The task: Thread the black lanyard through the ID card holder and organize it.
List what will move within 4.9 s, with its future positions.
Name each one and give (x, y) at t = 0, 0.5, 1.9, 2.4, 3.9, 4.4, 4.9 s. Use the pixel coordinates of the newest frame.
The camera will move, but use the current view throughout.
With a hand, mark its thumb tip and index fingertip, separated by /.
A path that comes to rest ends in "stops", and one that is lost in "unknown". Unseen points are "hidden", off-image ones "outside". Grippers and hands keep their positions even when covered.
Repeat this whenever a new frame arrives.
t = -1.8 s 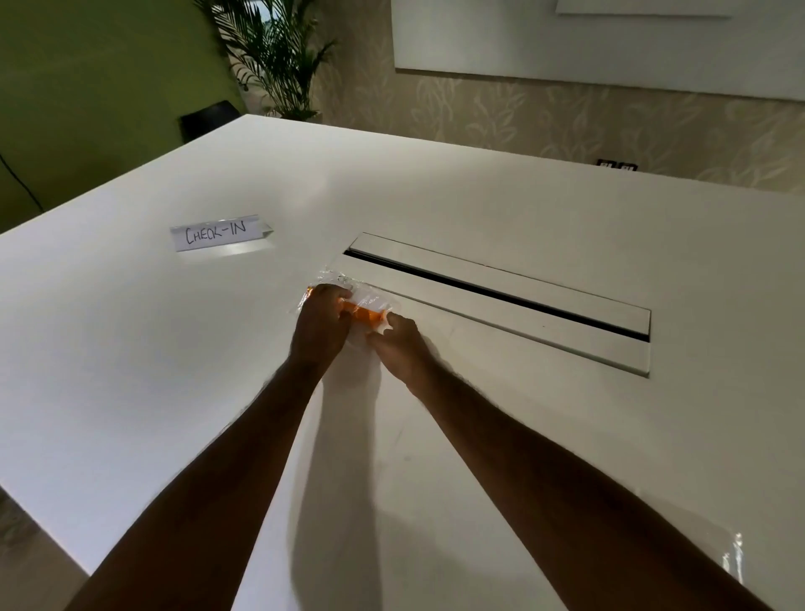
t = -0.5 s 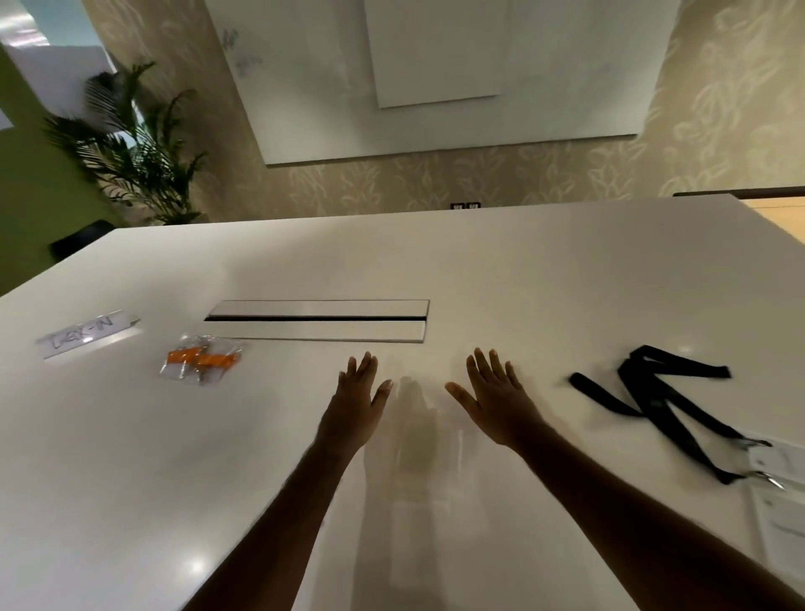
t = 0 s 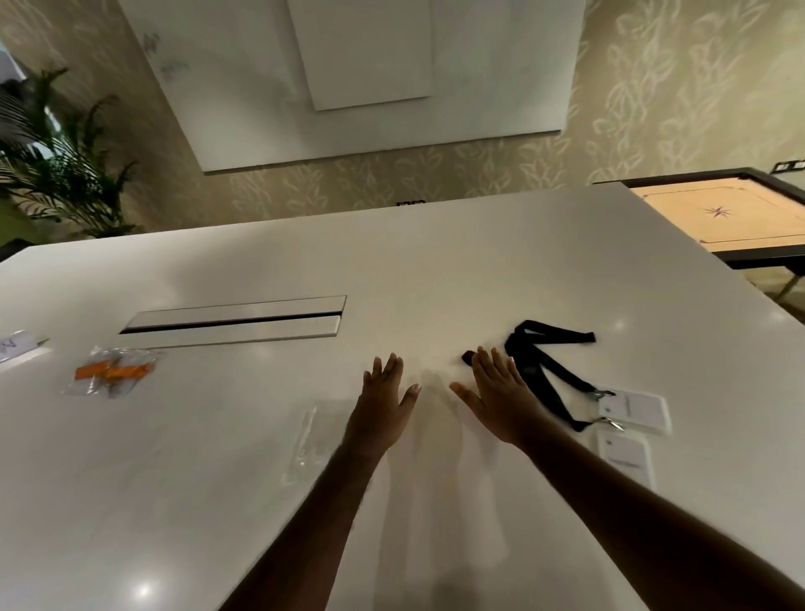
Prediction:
ID card holder with black lanyard: (625, 461) (625, 461) (560, 429) (503, 375) (404, 329) (421, 335) (399, 326)
left hand: (414, 383)/(396, 355) (481, 411)/(461, 379) (561, 440)/(528, 407) (484, 380)/(484, 376) (383, 328)/(391, 326) (396, 317)/(406, 326) (374, 307)/(380, 311)
right hand: (457, 384)/(478, 351) (548, 413)/(556, 373) (556, 363)/(556, 377) (533, 331)/(524, 330) (489, 329)/(497, 341) (453, 378)/(448, 364) (453, 364)/(447, 384)

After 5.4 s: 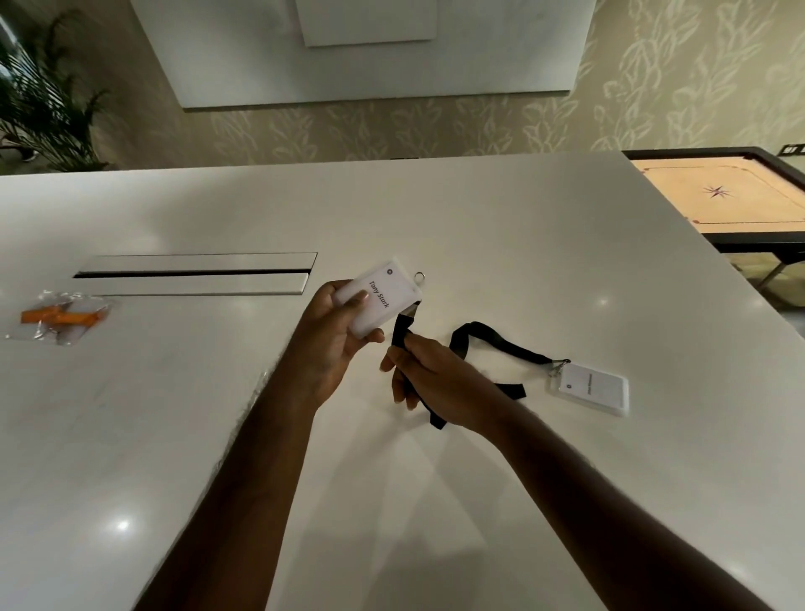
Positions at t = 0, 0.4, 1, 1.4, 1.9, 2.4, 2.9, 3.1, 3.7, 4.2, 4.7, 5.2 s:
ID card holder with black lanyard: (379, 297) (382, 319) (432, 366) (427, 346) (377, 286) (380, 306) (402, 328) (418, 338) (428, 342) (401, 306) (389, 301) (407, 328)
left hand: (363, 294)/(365, 290) (390, 317)/(384, 319) (419, 354)/(423, 346) (400, 338)/(405, 331) (361, 284)/(363, 282) (367, 304)/(362, 303) (390, 320)/(384, 321) (400, 332)/(399, 330) (409, 332)/(408, 328) (387, 302)/(386, 299) (376, 295)/(373, 298) (395, 320)/(390, 321)
right hand: (394, 349)/(388, 372) (397, 311)/(391, 341) (463, 230)/(440, 234) (442, 305)/(427, 302) (409, 370)/(400, 369) (416, 343)/(407, 350) (419, 260)/(400, 274) (424, 246)/(404, 253) (422, 317)/(422, 330) (415, 336)/(400, 337) (409, 342)/(404, 356) (413, 300)/(414, 326)

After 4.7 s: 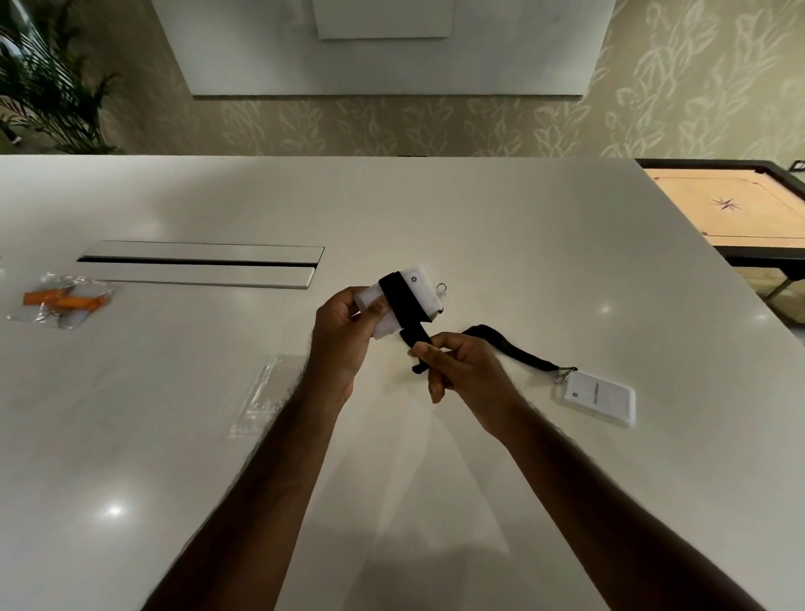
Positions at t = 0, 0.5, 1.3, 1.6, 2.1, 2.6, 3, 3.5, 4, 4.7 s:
ID card holder with black lanyard: (399, 300) (416, 328) (418, 349) (407, 354) (371, 368) (361, 367) (357, 373) (368, 381) (395, 372) (446, 392)
transparent plastic bag: (268, 394) (268, 394) (268, 394) (268, 394) (268, 394) (268, 394) (274, 392) (270, 393) (303, 372) (390, 377)
left hand: (385, 294)/(382, 296) (403, 319)/(398, 320) (402, 344)/(398, 340) (391, 350)/(389, 344) (353, 357)/(351, 354) (281, 406)/(282, 388) (265, 421)/(272, 397) (261, 396)/(269, 393) (301, 366)/(291, 368) (393, 391)/(384, 401)
right hand: (417, 343)/(411, 357) (424, 301)/(424, 327) (416, 325)/(408, 322) (406, 343)/(399, 328) (371, 348)/(368, 339) (361, 348)/(360, 337) (358, 352)/(359, 342) (368, 362)/(373, 350) (394, 354)/(398, 346) (439, 373)/(440, 366)

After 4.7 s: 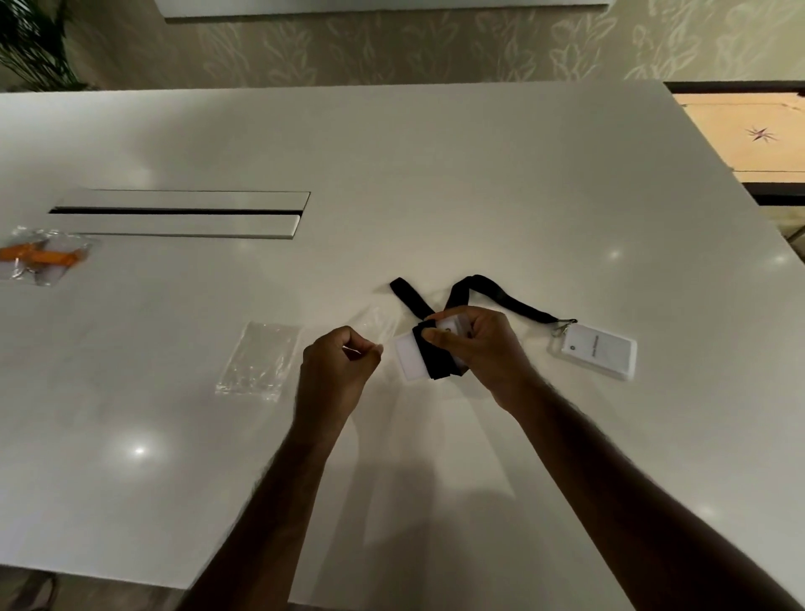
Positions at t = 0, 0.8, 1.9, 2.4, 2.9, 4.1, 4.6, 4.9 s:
ID card holder with black lanyard: (434, 349) (435, 336) (409, 341) (409, 331) (408, 332) (400, 356) (385, 349) (387, 349)
transparent plastic bag: (374, 334) (372, 324) (353, 323) (369, 313) (385, 323) (394, 356) (376, 353) (380, 354)
left hand: (379, 348)/(370, 359) (385, 352)/(389, 349) (392, 338)/(391, 335) (395, 347)/(392, 345) (406, 359)/(392, 312) (422, 389)/(393, 307) (404, 376)/(384, 317) (412, 370)/(388, 339)
right hand: (427, 329)/(428, 322) (435, 309)/(442, 309) (404, 320)/(415, 318) (420, 316)/(428, 317) (417, 316)/(424, 312) (385, 330)/(411, 316) (376, 343)/(401, 316) (382, 335)/(396, 317)

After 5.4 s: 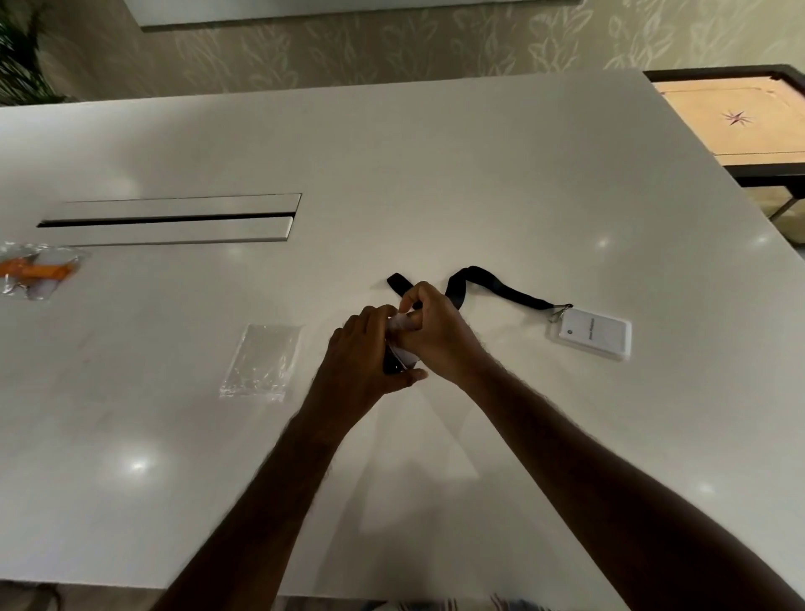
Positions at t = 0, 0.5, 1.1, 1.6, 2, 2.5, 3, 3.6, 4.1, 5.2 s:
ID card holder with black lanyard: (398, 348) (388, 349) (382, 348) (374, 343) (381, 338) (384, 349) (385, 347) (392, 344) (398, 344) (422, 347)
transparent plastic bag: (394, 352) (383, 357) (378, 356) (373, 343) (380, 338) (385, 347) (387, 347) (394, 344) (399, 344) (423, 345)
left hand: (424, 373)/(389, 318) (410, 379)/(399, 331) (407, 358)/(395, 340) (385, 307)/(377, 306) (373, 303)/(375, 298) (367, 305)/(377, 302) (370, 304)/(374, 305) (371, 303)/(380, 304) (370, 302)/(383, 303) (394, 304)/(406, 302)
right hand: (388, 327)/(402, 314) (391, 330)/(399, 319) (384, 334)/(390, 328) (404, 307)/(398, 300) (407, 307)/(403, 304) (415, 305)/(418, 296) (416, 307)/(415, 312) (423, 303)/(421, 311) (427, 304)/(426, 309) (446, 300)/(448, 292)

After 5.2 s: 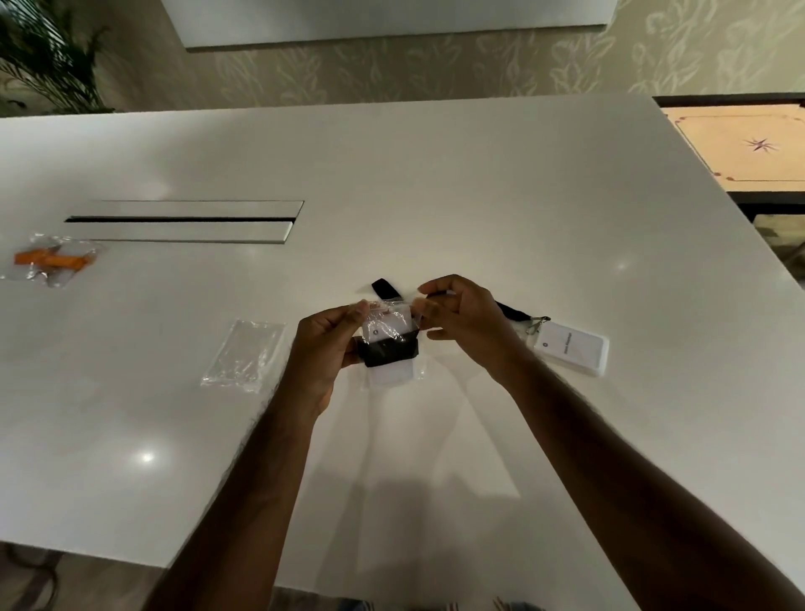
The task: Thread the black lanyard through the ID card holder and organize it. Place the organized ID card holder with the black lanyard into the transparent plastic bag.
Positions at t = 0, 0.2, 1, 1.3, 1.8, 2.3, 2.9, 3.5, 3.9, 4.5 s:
ID card holder with black lanyard: (389, 348) (374, 341) (185, 307) (129, 288) (90, 264) (79, 256) (85, 259) (94, 261) stops
transparent plastic bag: (390, 345) (375, 337) (186, 305) (130, 286) (91, 263) (81, 255) (87, 258) (94, 259) stops
left hand: (363, 304)/(376, 303) (347, 295)/(361, 295) (156, 291)/(158, 274) (103, 291)/(100, 272) (67, 263)/(62, 249) (67, 256)/(64, 249) (73, 260)/(72, 254) (70, 269)/(66, 255) (129, 281)/(126, 260) (287, 301)/(282, 272)
right hand: (416, 304)/(420, 296) (385, 321)/(392, 306) (194, 298)/(204, 281) (137, 283)/(150, 275) (101, 275)/(111, 264) (77, 265)/(70, 255) (88, 269)/(76, 263) (99, 275)/(128, 258) (165, 281)/(204, 256) (320, 303)/(355, 271)

